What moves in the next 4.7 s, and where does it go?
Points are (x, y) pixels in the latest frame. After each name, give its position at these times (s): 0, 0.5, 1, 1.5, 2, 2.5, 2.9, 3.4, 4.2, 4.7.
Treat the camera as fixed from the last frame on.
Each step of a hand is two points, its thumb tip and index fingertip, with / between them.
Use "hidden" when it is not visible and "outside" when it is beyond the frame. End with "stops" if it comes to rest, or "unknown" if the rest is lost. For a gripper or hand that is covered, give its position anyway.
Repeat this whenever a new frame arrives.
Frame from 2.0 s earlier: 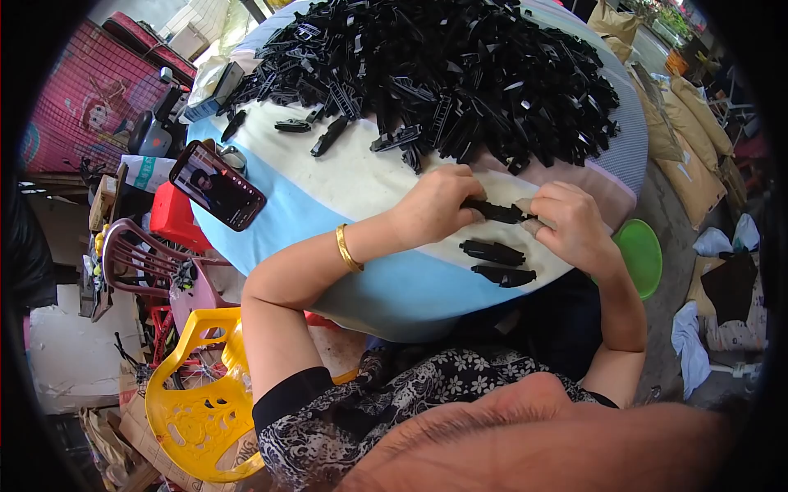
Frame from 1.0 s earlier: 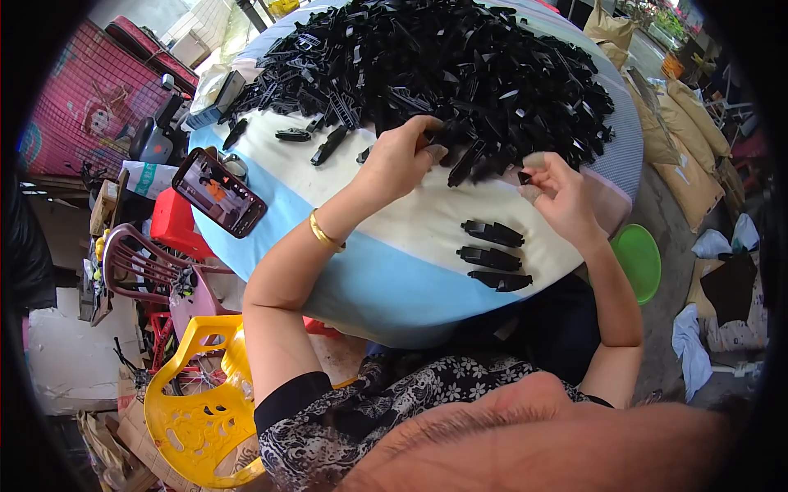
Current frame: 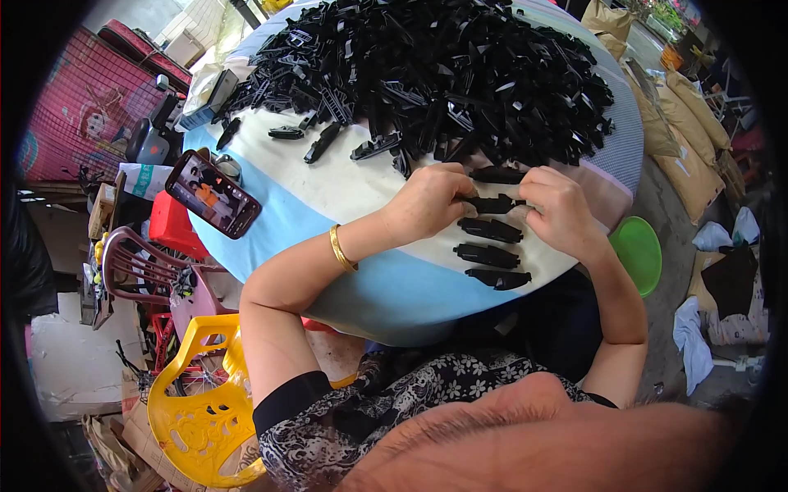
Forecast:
black plastic clip: (490, 204) (488, 234) stops
black plastic clip: (497, 175) (499, 175) (496, 203) (498, 198) (497, 212) (492, 224) stops
black plastic clip: hidden hidden hidden hidden (459, 150) (459, 153) (493, 196) (496, 196) (494, 222) (494, 222)
black plastic clip: hidden hidden hidden hidden hidden hidden hidden hidden (426, 121) (492, 195)
small black plastic lever: hidden hidden hidden hidden hidden hidden hidden hidden (541, 150) (519, 188)
left hand: (465, 210)/(466, 196) (484, 197)/(485, 172) (473, 216)/(483, 204) (467, 205)/(475, 190) (474, 215)/(475, 199) (454, 174)/(458, 153) (474, 205)/(479, 189) (475, 200)/(479, 188) (428, 133)/(428, 107) (469, 207)/(475, 198)
right hand: (527, 207)/(518, 198) (525, 177)/(529, 166) (533, 185)/(524, 177) (535, 203)/(530, 192) (516, 215)/(519, 206) (553, 163)/(545, 145) (522, 203)/(517, 191) (526, 197)/(516, 189) (547, 159)/(541, 142) (513, 201)/(514, 188)

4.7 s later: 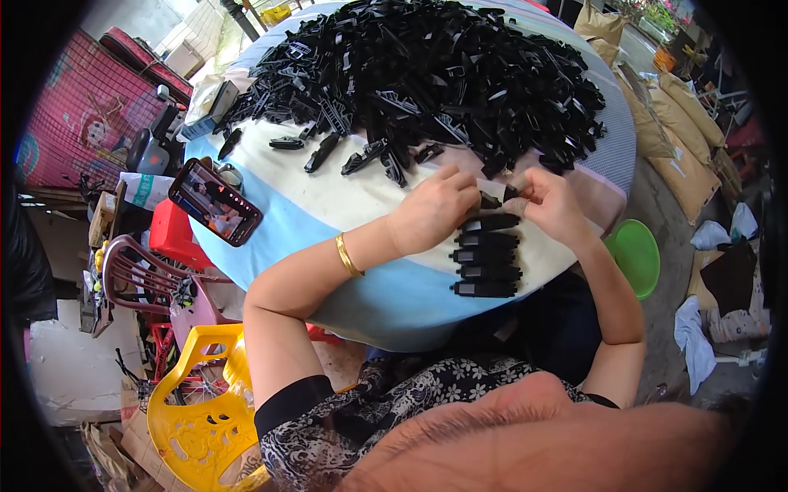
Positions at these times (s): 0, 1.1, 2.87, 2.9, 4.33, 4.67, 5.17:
black plastic clip: hidden hidden (457, 195) (460, 195) (473, 244) (479, 243) hidden
black plastic clip: hidden hidden hidden hidden hidden (420, 183) (472, 207)
left hand: (463, 213)/(469, 203) (461, 214)/(463, 199) (443, 207)/(441, 181) (444, 210)/(443, 182) (397, 217)/(400, 170) (405, 196)/(414, 164) (452, 219)/(463, 209)
right hand: (506, 206)/(507, 193) (525, 210)/(523, 199) (511, 225)/(507, 209) (511, 223)/(507, 208) (500, 247)/(501, 231) (500, 179)/(491, 168) (522, 220)/(521, 206)

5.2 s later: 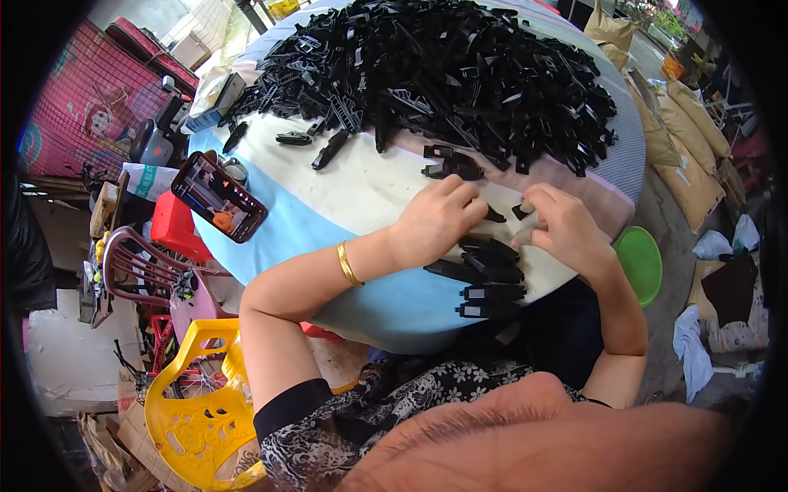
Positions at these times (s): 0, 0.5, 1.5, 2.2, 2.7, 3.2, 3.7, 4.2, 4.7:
black plastic clip: (489, 213) (483, 207) (490, 224) (494, 242) stops
black plastic clip: (462, 165) (462, 165) (462, 165) (492, 213) (490, 213) (496, 215) (494, 232) stops
black plastic clip: hidden hidden hidden hidden hidden hidden hidden (454, 154) (470, 191)
small black plastic lever: (522, 210) (555, 178) hidden hidden hidden hidden hidden hidden hidden
small black plastic lever: hidden hidden hidden (459, 162) (459, 162) (459, 162) (456, 161) (488, 185) (493, 185)
left hand: (464, 221)/(475, 212) (469, 224)/(478, 198) (469, 231)/(471, 217) (473, 221)/(478, 205) (469, 222)/(471, 206) (472, 221)/(475, 209) (402, 120)/(412, 83) (436, 169)/(443, 144) (449, 200)/(457, 184)
right hand: (534, 226)/(533, 211) (559, 193)/(558, 173) (515, 227)/(507, 219) (576, 158)/(574, 140) (511, 223)/(513, 209) (527, 216)/(518, 207) (477, 180)/(471, 163) (502, 193)/(488, 175) (509, 194)/(497, 178)

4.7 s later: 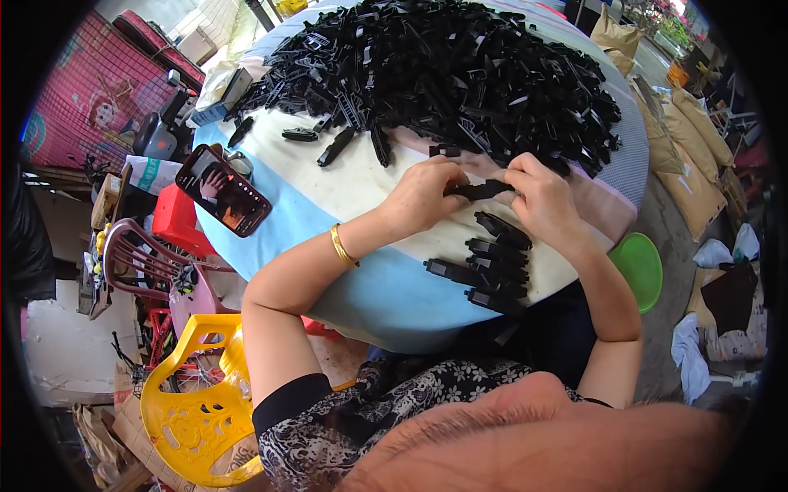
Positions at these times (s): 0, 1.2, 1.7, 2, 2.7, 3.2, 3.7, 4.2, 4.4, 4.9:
black plastic clip: (475, 191) (478, 219) stops
black plastic clip: (380, 146) (404, 157) (465, 184) (460, 179) (462, 187) (465, 211) stops
small black plastic lever: (445, 150) (435, 153) (491, 167) (500, 181) (484, 183) hidden hidden hidden hidden hidden
small black plastic lever: hidden hidden hidden hidden hidden hidden (482, 176) (495, 160) (479, 168) (466, 187)
left hand: (453, 201)/(461, 185) (383, 159)/(394, 145) (441, 201)/(454, 179) (438, 187)/(452, 180) (444, 196)/(445, 178) (454, 207)/(456, 191) (414, 140)/(421, 133) (431, 169)/(431, 159) (438, 191)/(445, 166) (429, 174)/(444, 159)
right hand: (513, 196)/(501, 180) (456, 158)/(451, 153) (509, 184)/(496, 164) (510, 186)/(494, 172) (501, 188)/(488, 177) (492, 195)/(487, 188) (500, 186)/(494, 173) (506, 176)/(494, 161) (502, 169)/(489, 157) (475, 198)/(478, 184)

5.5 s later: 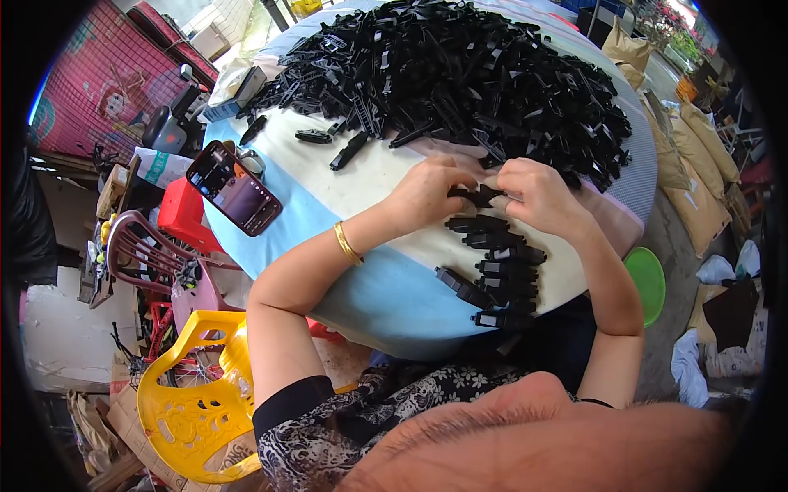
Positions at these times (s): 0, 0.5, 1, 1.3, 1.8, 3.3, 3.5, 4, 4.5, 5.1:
black plastic clip: (475, 194) (475, 205) (487, 221) (487, 221) (487, 221) (487, 221) hidden hidden hidden hidden
black plastic clip: hidden hidden (466, 135) (468, 176) (455, 189) (485, 205) hidden hidden hidden hidden
black plastic clip: hidden hidden hidden hidden hidden (476, 183) (496, 213) (486, 205) (489, 203) (505, 224)
left hand: (460, 205)/(465, 189) (463, 217)/(464, 203) (445, 132)/(460, 113) (464, 182)/(466, 163) (456, 196)/(459, 174) (451, 183)/(464, 170) (471, 215)/(482, 201) (470, 212)/(476, 197) (466, 210)/(470, 197) (476, 173)/(489, 153)
right hand: (505, 203)/(498, 189) (497, 207)/(490, 201) (526, 180)/(523, 168) (528, 174)/(526, 169) (509, 203)/(503, 185) (547, 180)/(545, 166) (544, 177)/(541, 167) (509, 200)/(503, 187) (534, 204)/(526, 197) (542, 181)/(547, 177)

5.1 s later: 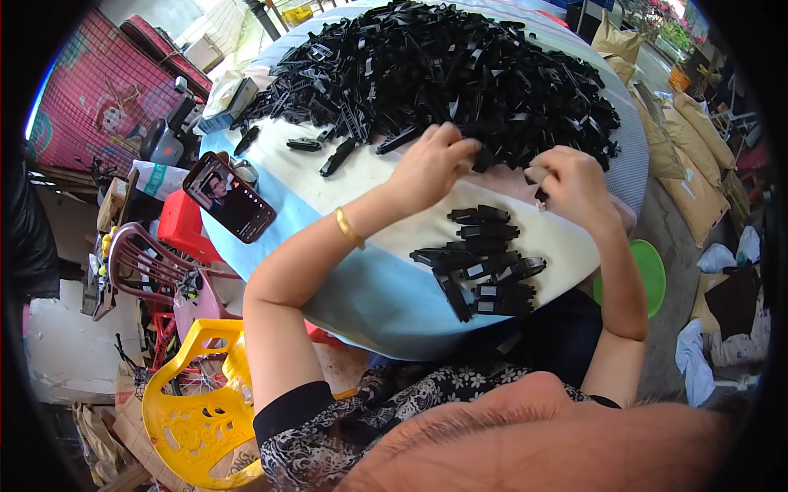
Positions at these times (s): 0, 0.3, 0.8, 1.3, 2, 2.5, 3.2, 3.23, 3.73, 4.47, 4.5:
black plastic clip: hidden (472, 150) (481, 200) (485, 199) (487, 236) stops
black plastic clip: hidden hidden hidden hidden hidden (473, 172) (466, 194) (465, 192) (479, 197) (478, 213) (478, 213)
black plastic clip: (398, 140) (398, 140) (398, 140) (398, 140) (398, 140) (398, 140) (398, 140) (398, 140) (398, 140) (412, 142) (421, 148)
small black plastic lever: hidden hidden hidden hidden hidden (519, 154) (491, 211) (494, 209) (499, 195) hidden hidden
left hand: (462, 174)/(474, 153) (460, 153)/(477, 137) (468, 207)/(473, 191) (463, 205)/(464, 191) (470, 157)/(472, 137) (461, 181)/(465, 170) (463, 188)/(466, 179) (460, 190)/(465, 180) (455, 203)/(457, 189) (400, 154)/(395, 139) (407, 160)/(401, 144)
right hand: (529, 178)/(534, 174) (544, 190)/(545, 181) (516, 184)/(502, 168) (517, 201)/(513, 193) (518, 173)/(514, 152) (522, 171)/(518, 150) (505, 219)/(500, 209) (507, 215)/(501, 204) (519, 203)/(511, 195) (530, 185)/(522, 166) (531, 184)/(523, 168)

